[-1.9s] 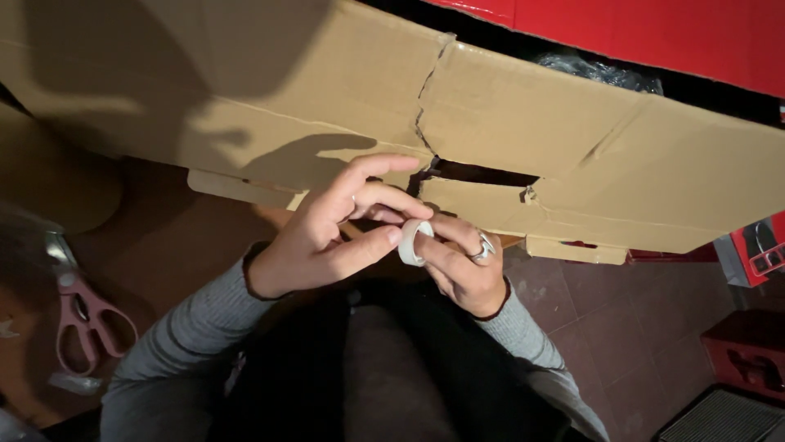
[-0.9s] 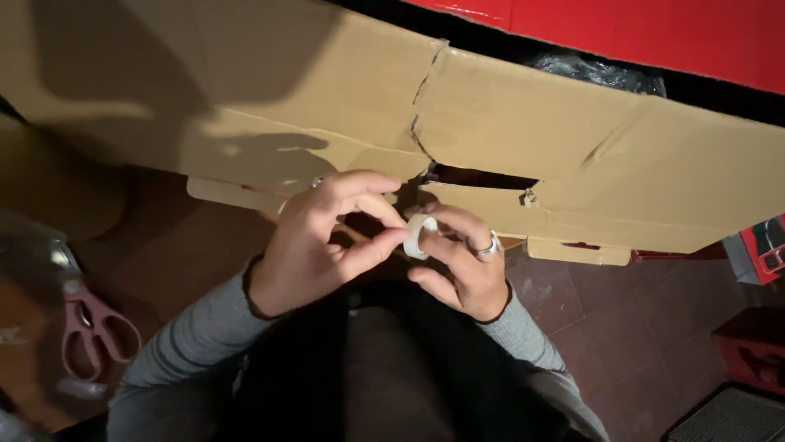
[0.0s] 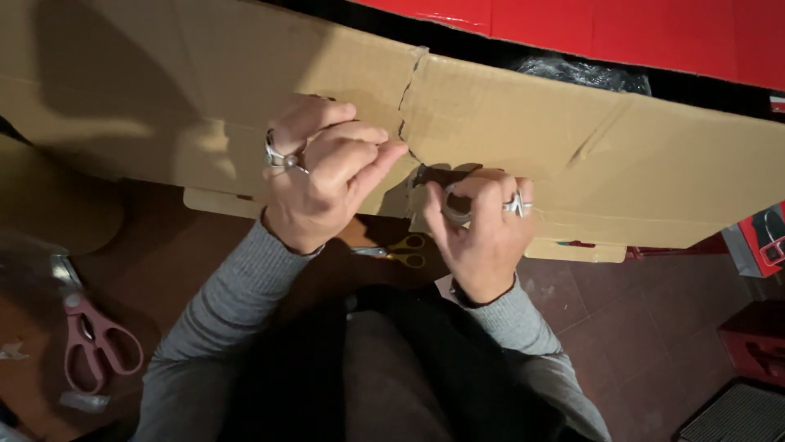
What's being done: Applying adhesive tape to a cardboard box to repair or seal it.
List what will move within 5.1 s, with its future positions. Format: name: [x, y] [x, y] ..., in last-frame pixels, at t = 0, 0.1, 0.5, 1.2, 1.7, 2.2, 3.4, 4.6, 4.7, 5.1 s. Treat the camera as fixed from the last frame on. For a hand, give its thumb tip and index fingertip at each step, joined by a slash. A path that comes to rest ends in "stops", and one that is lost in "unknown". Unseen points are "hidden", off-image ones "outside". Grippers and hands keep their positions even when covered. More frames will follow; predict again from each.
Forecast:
small white tape roll: [457, 204] [455, 205] [456, 203] [454, 199] [452, 199] [451, 198] [457, 195] [443, 202] [440, 202] [435, 203]
left hand: [403, 142]/[365, 146] [407, 146]/[371, 149] [404, 137]/[374, 143] [406, 137]/[374, 124] [414, 171]/[369, 114] [391, 154]/[321, 82] [407, 188]/[398, 176] [430, 217]/[416, 207] [430, 220]/[420, 203] [429, 223]/[425, 206]
right hand: [432, 185]/[465, 187] [432, 183]/[461, 187] [433, 180]/[462, 185] [434, 175]/[461, 177] [434, 175]/[458, 176] [428, 176]/[456, 175] [419, 190]/[463, 179] [407, 269]/[402, 258] [407, 268]/[406, 257] [423, 261]/[415, 251]

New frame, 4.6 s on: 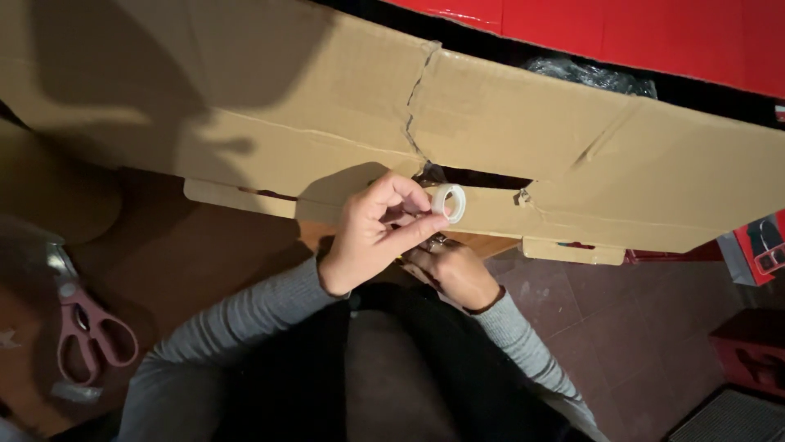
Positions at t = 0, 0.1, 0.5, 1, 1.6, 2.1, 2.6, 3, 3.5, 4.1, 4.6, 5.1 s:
small white tape roll: [450, 204] [447, 204] [442, 205] [439, 201] [438, 206] [437, 207] [436, 225] [426, 220] [407, 203] [427, 231] [427, 225] [428, 217]
yellow-handled scissors: hidden hidden hidden [451, 275] [498, 183] [484, 176] [492, 179] [526, 216] [410, 262] hidden hidden hidden
left hand: [437, 219]/[423, 209] [437, 222]/[427, 204] [436, 225]/[432, 208] [431, 223]/[429, 210] [425, 219]/[425, 203] [426, 220]/[424, 204] [427, 235]/[425, 209] [421, 226]/[426, 167] [402, 229]/[385, 194] [413, 259]/[414, 257] [397, 251]/[404, 186] [414, 241]/[401, 205]
right hand: [411, 270]/[406, 258] [410, 268]/[410, 258] [426, 261]/[419, 251] [485, 290]/[469, 270] [550, 189]/[521, 173] [537, 176]/[502, 163] [537, 188]/[512, 164] [545, 207]/[563, 195] [428, 267]/[419, 253] [421, 271]/[435, 232] [421, 247]/[433, 233] [419, 241]/[430, 226]

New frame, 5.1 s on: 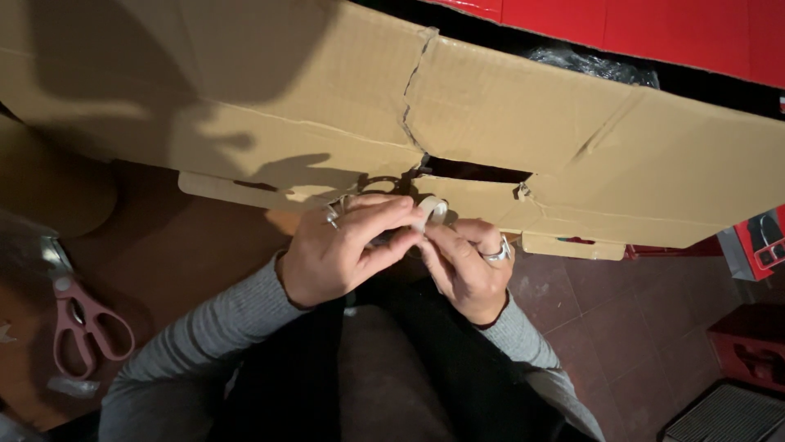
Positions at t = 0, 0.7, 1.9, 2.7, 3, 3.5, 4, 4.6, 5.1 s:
small white tape roll: [430, 214] [473, 230] [479, 189] [481, 187] [483, 185] [474, 179] [474, 165] [461, 187] [457, 193]
torn brown cardboard box flap: [412, 123] [412, 123] [412, 123] [412, 123] [412, 123] [412, 123] [411, 136] [404, 143] [415, 139]
left hand: [416, 237]/[403, 201] [383, 209]/[350, 221] [396, 142]/[359, 147] [421, 155]/[362, 129] [397, 145]/[339, 135] [357, 221]/[378, 214] [301, 215]/[361, 190] [321, 206]/[365, 179] [327, 211]/[376, 191]
right hand: [420, 238]/[432, 223] [453, 236]/[478, 240] [451, 169]/[490, 168] [451, 167]/[492, 160] [451, 168]/[492, 159] [444, 162]/[473, 148] [452, 174]/[440, 159] [445, 183]/[407, 162] [435, 202]/[409, 156]

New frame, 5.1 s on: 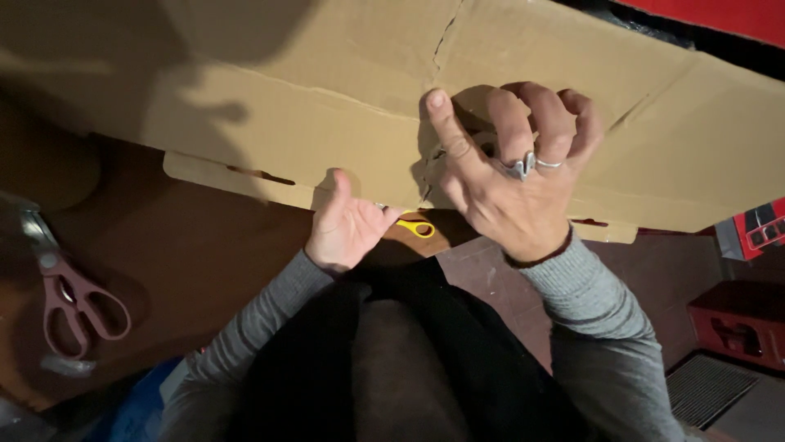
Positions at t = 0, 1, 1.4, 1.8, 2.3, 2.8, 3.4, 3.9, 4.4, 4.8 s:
small white tape roll: [486, 147] [489, 143] [487, 157] [499, 152] [506, 138] [523, 144] [508, 140] [496, 131] stops
yellow-handled scissors: [411, 225] [411, 225] [411, 225] [411, 225] [411, 225] [411, 225] [411, 225] [442, 196] [460, 218] [545, 201]
torn brown cardboard box flap: [435, 88] [440, 91] [441, 95] [456, 89] stops
left hand: [334, 170]/[385, 150] [338, 172]/[386, 152] [345, 171]/[383, 152] [364, 193]/[375, 187] [427, 148]/[432, 126] [474, 169]/[500, 137] [487, 154]/[506, 125] [477, 147]/[497, 122] [479, 149]/[500, 123] [487, 148]/[493, 124]
right hand: [458, 158]/[437, 102] [441, 171]/[449, 107] [479, 163]/[485, 139] [493, 160]/[508, 142] [508, 155]/[524, 129] [527, 158]/[546, 138] [475, 220]/[470, 207] [458, 229]/[438, 205] [472, 233]/[464, 220] [504, 246]/[523, 201]

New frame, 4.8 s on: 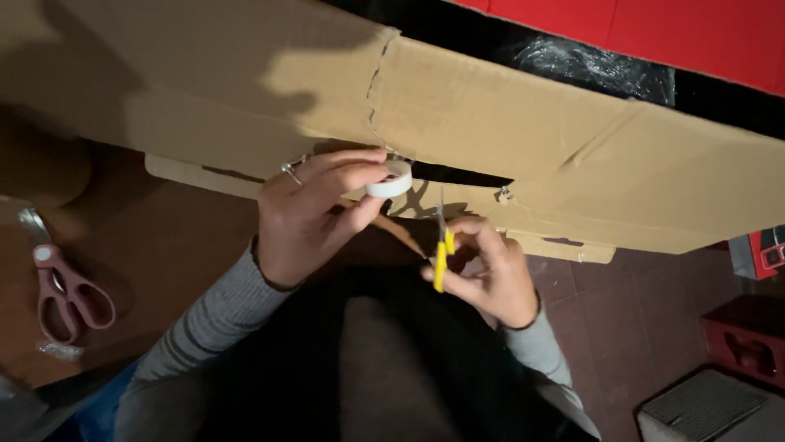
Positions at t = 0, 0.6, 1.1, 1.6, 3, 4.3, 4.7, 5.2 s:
small white tape roll: [389, 179] [394, 182] [395, 185] [374, 192] [371, 249] [355, 244] [343, 232] [335, 214]
yellow-handled scissors: [443, 239] [453, 196] [445, 199] [433, 225] [366, 260] stops
left hand: [382, 189]/[380, 169] [394, 200]/[383, 168] [395, 203]/[381, 177] [360, 205]/[353, 177] [351, 262]/[355, 251] [346, 246]/[361, 224] [360, 258]/[372, 252] [349, 245]/[341, 221]
right hand: [429, 274]/[449, 232] [460, 216]/[489, 191] [454, 213]/[470, 195] [440, 242]/[463, 213] [396, 265]/[398, 228] [447, 294]/[454, 285] [461, 334]/[462, 321] [416, 305]/[422, 314]

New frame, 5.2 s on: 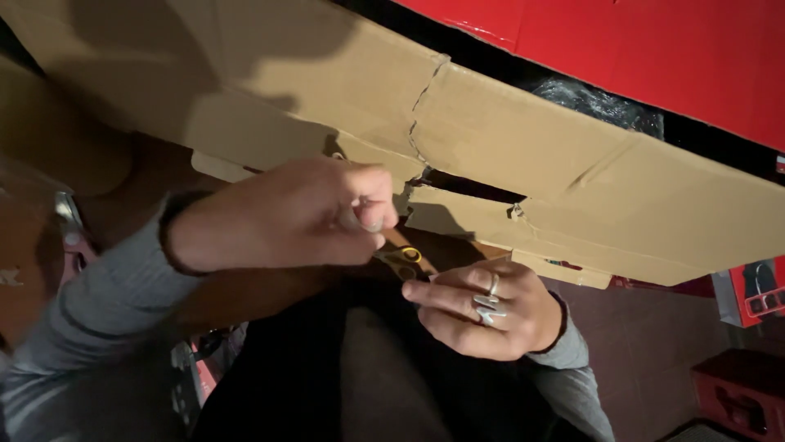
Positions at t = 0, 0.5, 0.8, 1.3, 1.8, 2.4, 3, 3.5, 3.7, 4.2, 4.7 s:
small white tape roll: [361, 220] [389, 134] [386, 150] hidden hidden hidden [425, 55] [445, 20] [448, 10] [441, 15] [444, 17]
torn brown cardboard box flap: [418, 140] [418, 140] [418, 140] [418, 140] [418, 140] [418, 140] [418, 140] [418, 140] [418, 140] [391, 145] [384, 143]
left hand: [372, 249]/[366, 226] [388, 125]/[387, 102] [387, 109]/[384, 96] [403, 95]/[416, 59] [462, 59]/[464, 15] [493, 43]/[438, 40] [412, 83]/outside [450, 59]/outside [446, 60]/outside [443, 65]/[417, 15] [444, 65]/[422, 15]
right hand: [429, 310]/[435, 318] [418, 201]/[415, 204] [416, 198]/[415, 195] [401, 168]/[404, 178] [393, 154]/[398, 167] [401, 152]/[399, 153] [394, 135]/[425, 99] [395, 145]/[419, 99] [403, 132]/[427, 82] [413, 121]/[439, 86] [412, 127]/[449, 94]

